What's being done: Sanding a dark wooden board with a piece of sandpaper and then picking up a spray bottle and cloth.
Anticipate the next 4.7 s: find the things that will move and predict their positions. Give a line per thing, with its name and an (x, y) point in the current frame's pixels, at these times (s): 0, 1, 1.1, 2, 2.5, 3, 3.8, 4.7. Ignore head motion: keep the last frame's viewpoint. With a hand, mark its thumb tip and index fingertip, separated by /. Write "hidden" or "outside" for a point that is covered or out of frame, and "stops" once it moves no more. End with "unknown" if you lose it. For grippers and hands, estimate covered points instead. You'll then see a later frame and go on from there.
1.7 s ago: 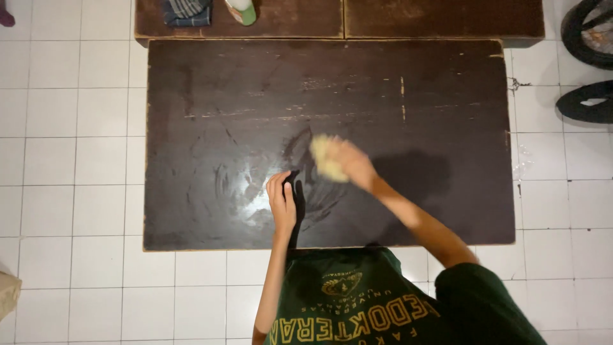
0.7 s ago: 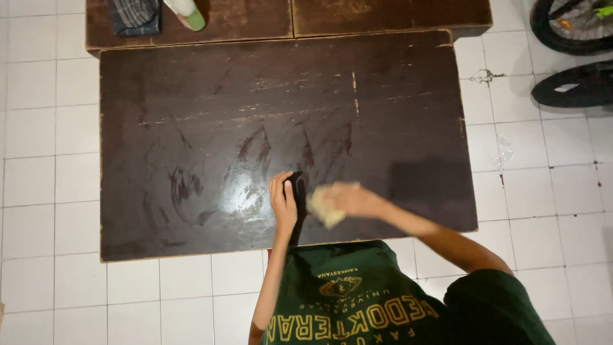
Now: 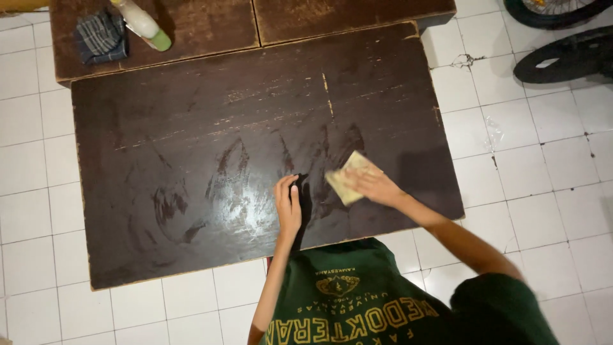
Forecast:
folded yellow cloth: (351, 178) (349, 191) (359, 214) (436, 167) (391, 162) (294, 189) (221, 199) (198, 182)
left hand: (292, 185)/(297, 176) (307, 185)/(312, 176) (309, 184)/(314, 175) (327, 188)/(332, 179) (328, 199)/(335, 195) (270, 207)/(257, 190) (201, 212)/(193, 199) (168, 185)/(168, 172)
right hand: (358, 190)/(342, 180) (364, 194)/(353, 183) (369, 217)/(358, 213) (436, 186)/(433, 166) (394, 178)/(391, 162) (299, 182)/(296, 173) (218, 197)/(213, 161) (195, 184)/(201, 170)

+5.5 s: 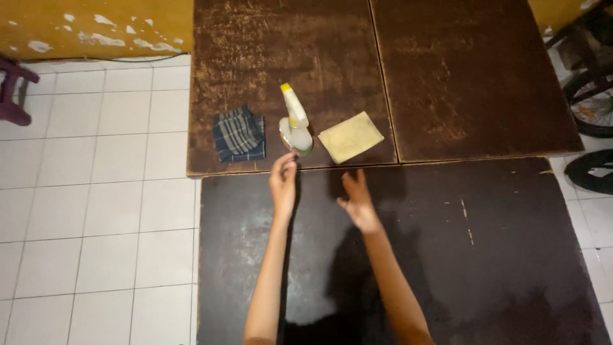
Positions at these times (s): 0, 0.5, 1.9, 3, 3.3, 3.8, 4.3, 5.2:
dark blue plaid cloth: (239, 135) (235, 133) (297, 344) (373, 337) outside (447, 340) (483, 339) outside
spray bottle with yellow nozzle: (295, 125) (295, 125) (364, 305) outside outside outside outside outside
left hand: (293, 162)/(292, 152) (255, 158)/(249, 140) (273, 327)/(274, 323) (348, 316)/(345, 310) (381, 326)/(382, 323) (422, 317)/(419, 314) (462, 311)/(456, 308) (494, 329)/(486, 332)
right hand: (350, 174)/(359, 168) (279, 137)/(309, 102) (354, 295)/(355, 283) (486, 337)/(483, 337) (531, 340)/(527, 341) (584, 337)/(582, 328) outside outside

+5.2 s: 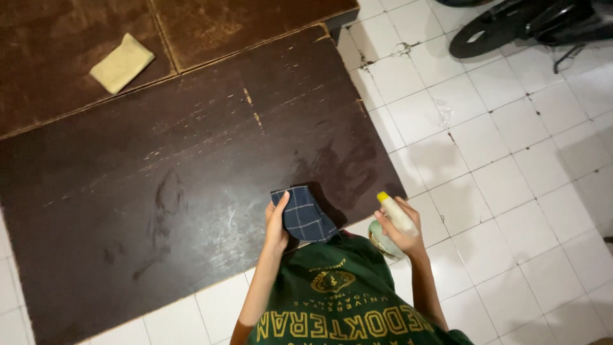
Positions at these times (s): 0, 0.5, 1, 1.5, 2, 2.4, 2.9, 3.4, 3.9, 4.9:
dark blue plaid cloth: (304, 215) (266, 234) (253, 242) (211, 260) (167, 282) (129, 307) outside outside (108, 335) (225, 271)
spray bottle with yellow nozzle: (393, 228) (364, 216) (331, 214) (270, 234) (208, 260) (141, 277) (124, 305) (126, 315) (178, 297) (336, 260)
left hand: (288, 191)/(288, 197) (247, 215)/(247, 221) (228, 227)/(230, 232) (179, 252)/(187, 254) (130, 277)/(142, 276) (85, 307)/(105, 299) outside/(74, 343) outside (69, 327)/(84, 324) (199, 250)/(204, 250)
right hand: (374, 214)/(378, 214) (343, 211)/(348, 211) (309, 214)/(315, 213) (245, 232)/(254, 233) (186, 258)/(196, 259) (117, 273)/(126, 274) (107, 317)/(112, 311) (114, 331)/(117, 325) (162, 304)/(167, 299) (314, 257)/(320, 254)

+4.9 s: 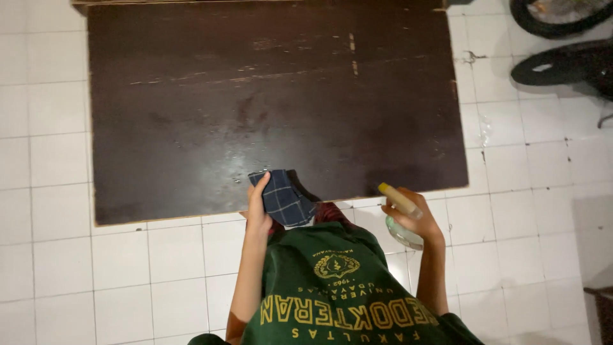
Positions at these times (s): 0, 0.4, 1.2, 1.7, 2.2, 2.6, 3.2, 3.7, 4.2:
dark blue plaid cloth: (284, 198) (316, 200) (303, 213) (251, 235) (189, 233) (147, 243) (167, 205) (166, 197) (195, 192)
spray bottle with yellow nozzle: (403, 216) (440, 234) (379, 201) (314, 193) (236, 195) (203, 188) (213, 153) (239, 164) (267, 177)
left hand: (269, 172)/(268, 175) (308, 172)/(302, 177) (282, 192)/(277, 195) (220, 226)/(225, 230) (154, 223)/(164, 227) (112, 233)/(122, 237) (138, 187)/(152, 188) (139, 176)/(151, 180) (171, 167)/(179, 173)
right hand: (381, 208)/(388, 206) (423, 216)/(427, 217) (362, 201)/(364, 198) (291, 195)/(298, 194) (216, 201)/(220, 199) (178, 185)/(187, 184) (189, 131)/(194, 130) (219, 144)/(227, 144) (255, 158)/(257, 158)

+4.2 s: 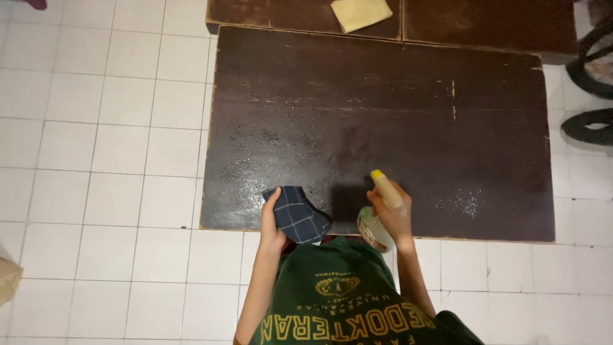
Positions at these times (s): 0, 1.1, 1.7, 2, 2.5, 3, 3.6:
dark blue plaid cloth: (299, 215) (402, 197) (431, 190) (433, 189) (412, 188) (378, 189) (289, 165)
spray bottle with yellow nozzle: (379, 213) (494, 216) (529, 202) (518, 187) (489, 178) (454, 171) (352, 140)
left hand: (283, 188)/(284, 194) (395, 168)/(393, 175) (423, 161)/(420, 168) (420, 162)/(421, 167) (394, 163)/(398, 167) (355, 167)/(360, 170) (260, 147)/(270, 148)
right hand: (368, 193)/(371, 194) (489, 192)/(491, 192) (541, 176)/(538, 178) (515, 169)/(519, 168) (476, 160)/(479, 165) (439, 152)/(441, 158) (332, 127)/(336, 129)

